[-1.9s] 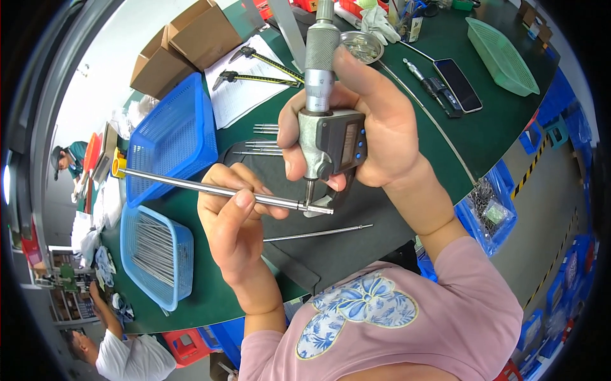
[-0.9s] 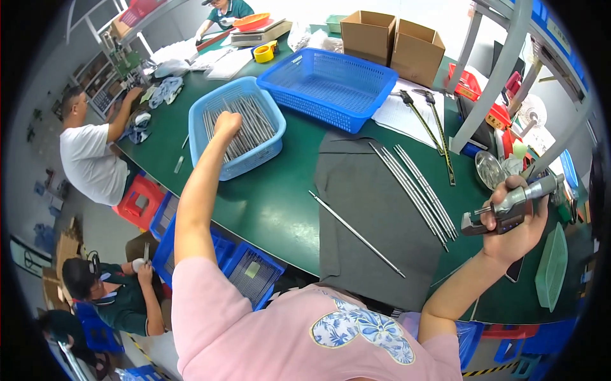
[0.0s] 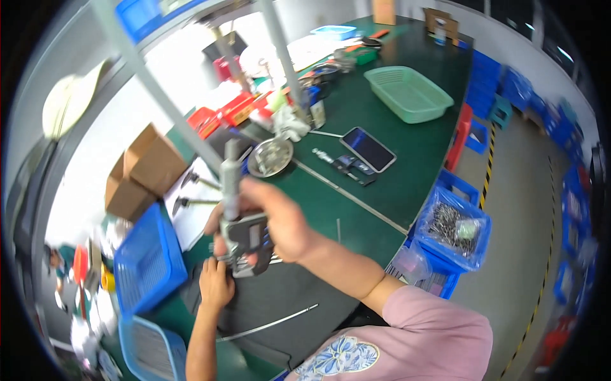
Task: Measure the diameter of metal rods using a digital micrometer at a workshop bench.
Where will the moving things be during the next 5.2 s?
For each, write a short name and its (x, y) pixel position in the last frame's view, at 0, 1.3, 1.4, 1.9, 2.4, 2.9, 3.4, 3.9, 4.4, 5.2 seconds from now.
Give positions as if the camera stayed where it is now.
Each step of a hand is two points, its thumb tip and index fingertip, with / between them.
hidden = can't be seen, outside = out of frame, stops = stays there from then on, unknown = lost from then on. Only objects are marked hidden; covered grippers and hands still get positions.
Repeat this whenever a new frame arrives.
digital micrometer: (242, 229) (243, 234) (241, 237) (241, 244) (238, 248) (236, 253) (235, 257) (231, 261) stops
steel rod: hidden (157, 309) (158, 311) (168, 309) (169, 311) (168, 314) (166, 314) (173, 309) (168, 313) (168, 314)
left hand: (227, 277)/(224, 266) (159, 305)/(154, 294) (161, 307)/(156, 296) (176, 304)/(173, 294) (180, 306)/(174, 297) (183, 307)/(177, 299) (183, 307)/(176, 301) (183, 309)/(174, 300) stops
right hand: (250, 176)/(212, 223) (246, 176)/(213, 231) (243, 179)/(212, 232) (241, 184)/(211, 240) (235, 189)/(209, 239) (230, 193)/(208, 251) (229, 193)/(208, 258) (223, 199)/(207, 262) stops

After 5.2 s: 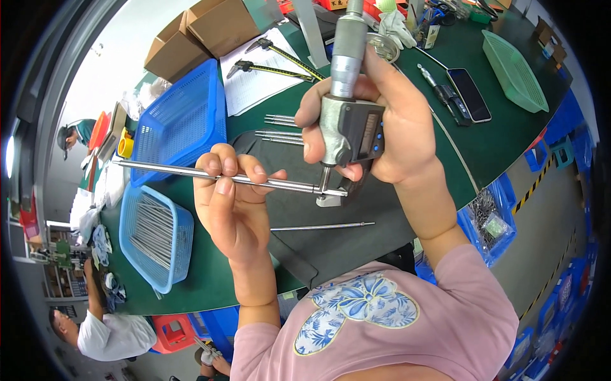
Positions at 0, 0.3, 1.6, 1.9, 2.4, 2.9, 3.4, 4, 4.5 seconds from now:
digital micrometer: (349, 126) (353, 126) (342, 144) (383, 112) (383, 117) (380, 97) (380, 96) (381, 102) (366, 103)
steel rod: (229, 177) (228, 180) (168, 216) (183, 228) (243, 209) (257, 194) stops
steel rod: (296, 143) (296, 143) (296, 143) (296, 143) (296, 143) (296, 143) (332, 166) (217, 150) (208, 164)
left hand: (225, 182)/(218, 168) (227, 180)/(221, 168) (213, 197)/(203, 191) (249, 186)/(246, 175) (253, 200)/(262, 194) (317, 158)/(322, 145) (310, 160)/(312, 153) (212, 147)/(206, 137) (194, 166)/(187, 153)
right hand: (373, 44)/(307, 112) (378, 43)/(311, 116) (335, 200)/(321, 179) (364, 142)/(350, 115) (369, 132)/(353, 107) (366, 115)/(348, 89) (353, 111)/(342, 92) (426, 31)/(342, 74) (404, 38)/(328, 81)

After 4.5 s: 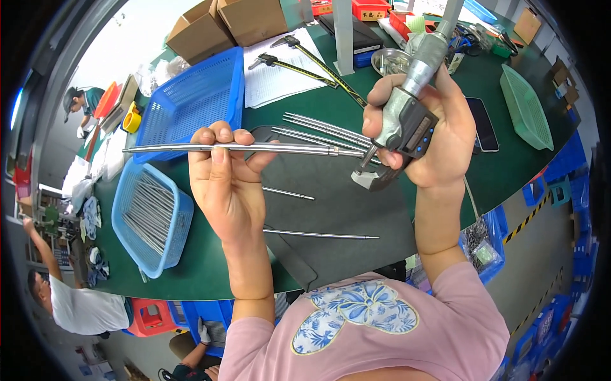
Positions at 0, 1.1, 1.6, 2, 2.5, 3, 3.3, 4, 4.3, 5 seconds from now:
digital micrometer: (406, 118) (403, 133) (403, 138) (401, 136) (396, 137) (400, 139) (399, 138) stops
steel rod: (246, 148) (272, 151) (272, 151) (288, 152) (285, 155) (284, 158) (287, 158) (287, 161) (284, 159) (234, 168)
left hand: (218, 150)/(212, 134) (251, 150)/(245, 133) (251, 150)/(247, 132) (247, 152)/(245, 131) (243, 152)/(240, 131) (242, 154)/(239, 133) (240, 156)/(238, 135) (240, 156)/(236, 136) (238, 157)/(234, 133) (208, 173)/(190, 154)
right hand: (449, 65)/(375, 90) (446, 68)/(369, 104) (450, 69)/(368, 118) (435, 72)/(371, 112) (429, 70)/(364, 114) (431, 73)/(369, 120) (425, 72)/(367, 127) (428, 76)/(367, 119) (428, 72)/(365, 116) (371, 177)/(362, 154)

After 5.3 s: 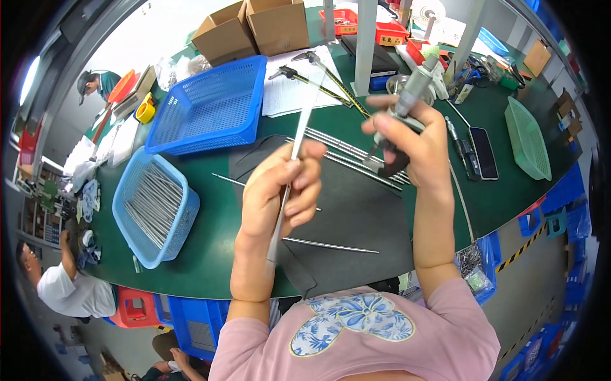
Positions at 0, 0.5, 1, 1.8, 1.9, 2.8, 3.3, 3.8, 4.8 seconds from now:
digital micrometer: (399, 129) (425, 118) (399, 156) (410, 153) (409, 152) (412, 156) (403, 156) (407, 156) (400, 151)
steel rod: (294, 162) (306, 162) (275, 150) (286, 162) (284, 163) (288, 163) (286, 167) (288, 167) (282, 168)
left hand: (291, 160)/(320, 152) (249, 158)/(303, 135) (255, 146)/(258, 137) (291, 160)/(282, 146) (291, 160)/(282, 146) (293, 160)/(283, 145) (284, 162)/(279, 146) (284, 162)/(277, 147) (279, 162)/(273, 146)
right hand: (382, 119)/(376, 106) (425, 103)/(413, 92) (384, 170)/(371, 145) (448, 99)/(377, 129) (446, 99)/(377, 131) (450, 99)/(382, 143) (440, 97)/(372, 137) (439, 99)/(379, 139) (436, 96)/(372, 137)

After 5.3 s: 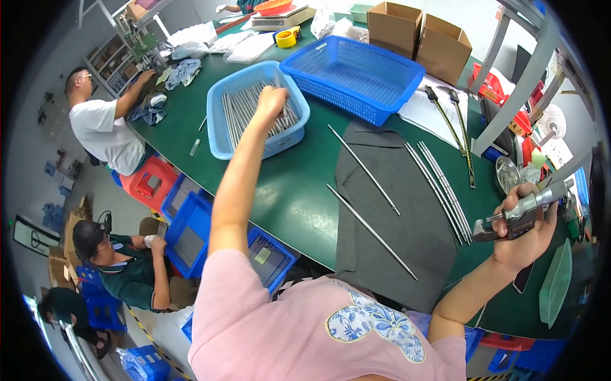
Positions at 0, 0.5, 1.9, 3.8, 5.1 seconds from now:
digital micrometer: (516, 217) (520, 215) hidden (543, 236) (531, 223)
steel rod: (437, 193) (437, 193) (437, 193) (437, 193) (447, 132)
left hand: (288, 94)/(291, 100) (287, 102)/(280, 100) (294, 127)/(275, 127) (428, 198)/(430, 192) (422, 106)/(424, 96)
right hand: (555, 200)/(524, 184) (554, 202)/(527, 184) (527, 133)/(511, 117) (573, 231)/(565, 217) (563, 217)/(534, 196)

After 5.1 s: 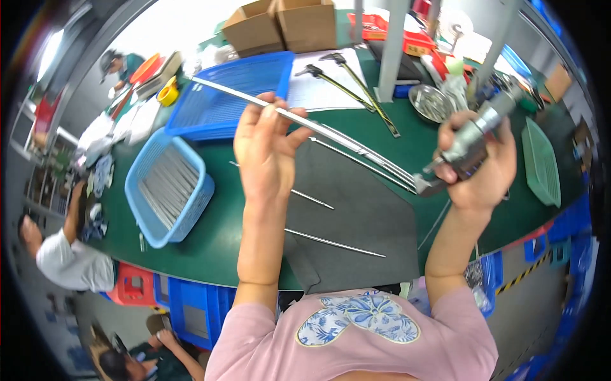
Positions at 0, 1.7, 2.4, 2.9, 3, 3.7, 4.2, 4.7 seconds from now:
digital micrometer: (468, 148) (425, 149) stops
steel rod: (304, 122) (309, 138) (314, 142) (311, 139) (312, 139) (311, 138) (314, 140) hidden
left hand: (271, 109)/(271, 95) (285, 133)/(289, 112) stops
right hand: (508, 117)/(456, 118) (463, 108)/(410, 119) (457, 108)/(406, 131) (463, 107)/(405, 128) (463, 107)/(408, 130) (462, 107)/(402, 127) (462, 106)/(409, 127) (467, 104)/(402, 128)

